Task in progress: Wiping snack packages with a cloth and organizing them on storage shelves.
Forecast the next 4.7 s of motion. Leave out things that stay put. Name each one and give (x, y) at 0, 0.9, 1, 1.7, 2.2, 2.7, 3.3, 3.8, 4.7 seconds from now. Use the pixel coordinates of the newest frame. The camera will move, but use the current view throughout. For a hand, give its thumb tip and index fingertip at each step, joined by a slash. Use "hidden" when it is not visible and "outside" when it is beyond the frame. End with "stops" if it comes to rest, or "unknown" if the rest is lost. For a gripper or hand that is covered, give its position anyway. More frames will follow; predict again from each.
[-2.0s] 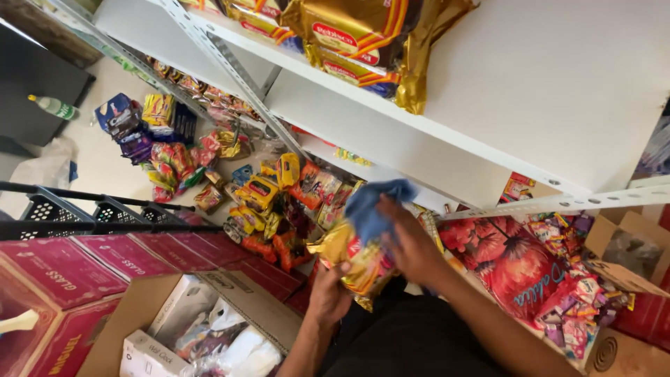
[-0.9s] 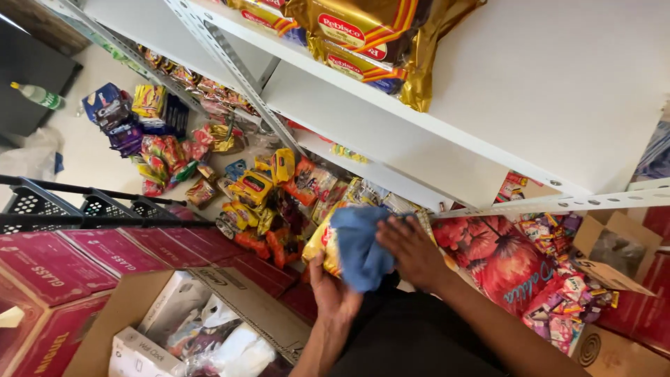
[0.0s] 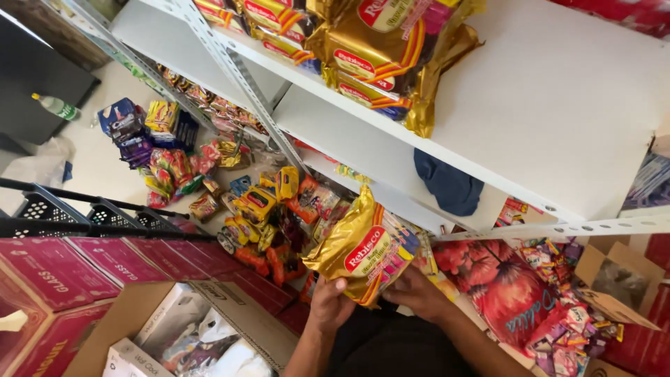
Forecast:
gold Rebisco biscuit pack: (361, 251) (394, 255) (393, 243) (443, 175) (457, 222) (460, 180) (475, 154) (476, 150) (500, 137)
left hand: (345, 287)/(350, 250) (369, 263)/(371, 238) (368, 254)/(369, 230) (375, 249)/(360, 146) (399, 262)/(401, 153) (432, 230)/(422, 151) (398, 210)/(401, 201) (364, 171)/(364, 184) (402, 174)/(418, 167)
right hand: (390, 299)/(380, 264) (429, 261)/(422, 214) (434, 261)/(431, 202) (508, 187)/(482, 148) (524, 167)/(481, 148) (544, 175)/(481, 148) (542, 174)/(532, 111) (544, 173)/(541, 100) (582, 157)/(570, 82)

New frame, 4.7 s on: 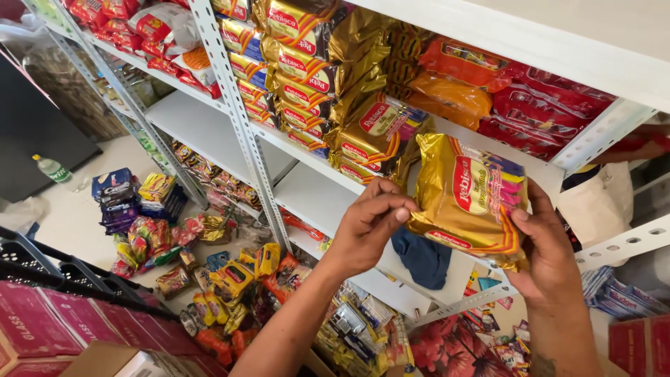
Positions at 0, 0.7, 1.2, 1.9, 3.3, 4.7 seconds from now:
gold Rebisco biscuit pack: (469, 199) (415, 107) (393, 109) stops
left hand: (407, 211)/(418, 208) (353, 123)/(355, 112) (335, 120)/(338, 115) (324, 140)/(327, 134) (350, 131)/(346, 139) (343, 126)/(335, 118)
right hand: (519, 220)/(509, 176) (446, 107)/(461, 91) (429, 105)/(439, 96) (428, 111)/(437, 103) (426, 109)/(432, 101) (462, 89)/(456, 93)

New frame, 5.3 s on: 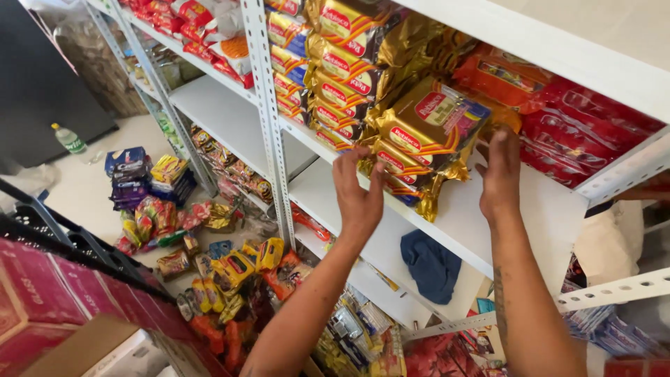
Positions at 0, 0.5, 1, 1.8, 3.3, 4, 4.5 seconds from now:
left hand: (385, 163)/(369, 150) (426, 195)/(390, 158) (424, 194)/(399, 155) (420, 197)/(383, 147) (395, 159)/(380, 125) (390, 147)/(391, 110) (397, 149)/(390, 111)
right hand: (505, 128)/(502, 125) (456, 150)/(471, 134) (441, 151)/(466, 132) (435, 165)/(465, 136) (423, 194)/(431, 194) (438, 193)/(433, 197) (442, 197)/(441, 199)

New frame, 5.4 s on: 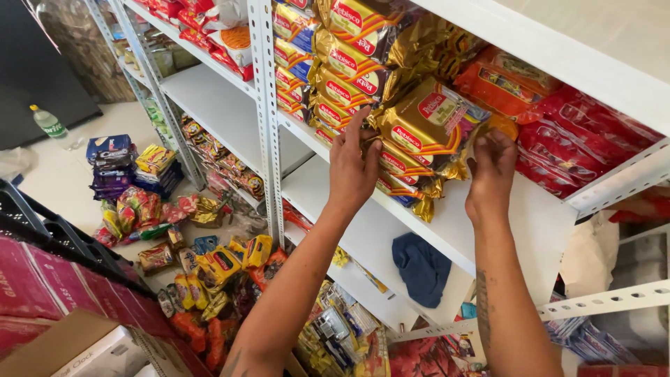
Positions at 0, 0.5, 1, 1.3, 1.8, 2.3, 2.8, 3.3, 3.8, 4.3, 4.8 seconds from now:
left hand: (378, 144)/(368, 108) (382, 143)/(385, 114) (387, 158)/(383, 119) (386, 156)/(373, 121) (376, 163)/(366, 150) (380, 164)/(373, 156) (379, 165)/(374, 156) (379, 166)/(375, 156) (410, 161)/(408, 125) (411, 165)/(412, 123) (401, 206)/(391, 162)
right hand: (481, 138)/(493, 132) (483, 129)/(468, 124) (479, 128)/(471, 125) (478, 126)/(469, 125) (472, 139)/(468, 150) (471, 137)/(473, 153) (475, 134)/(473, 151) (477, 134)/(470, 143) (501, 164)/(511, 143) (445, 170)/(479, 134) (414, 173)/(458, 148)

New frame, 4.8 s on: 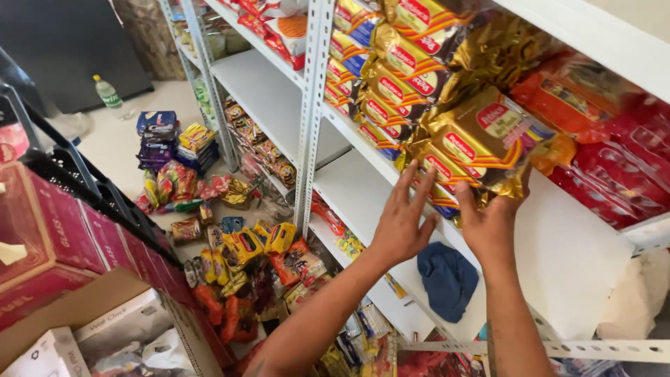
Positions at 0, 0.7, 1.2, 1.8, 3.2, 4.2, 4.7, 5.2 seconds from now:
left hand: (437, 215)/(433, 168) (428, 216)/(426, 167) (410, 213)/(404, 170) (417, 204)/(411, 160) (302, 375)/(299, 371) (312, 323)/(295, 310) (296, 268)/(284, 261) unknown
right hand: (455, 182)/(507, 161) (454, 178)/(488, 161) (452, 194)/(520, 162) (444, 177)/(473, 165) outside (386, 361)/(386, 358) (327, 253)/(328, 253) (256, 182)/(254, 177)

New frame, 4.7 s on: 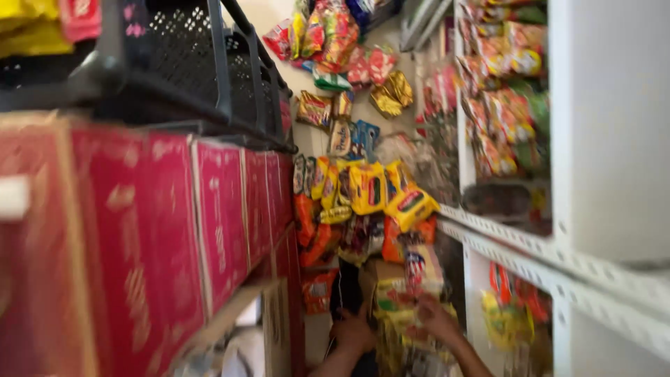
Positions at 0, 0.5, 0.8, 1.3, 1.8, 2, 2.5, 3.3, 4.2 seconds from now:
gold Rebisco biscuit pack: (342, 105) (342, 105) (342, 105) (381, 88) (380, 165) (379, 280) outside outside outside
right hand: (418, 312)/(418, 313) (386, 141)/(387, 129) (373, 106)/(385, 90) (380, 109)/(398, 104) (398, 195)/(392, 186) (403, 299)/(394, 286) outside outside outside

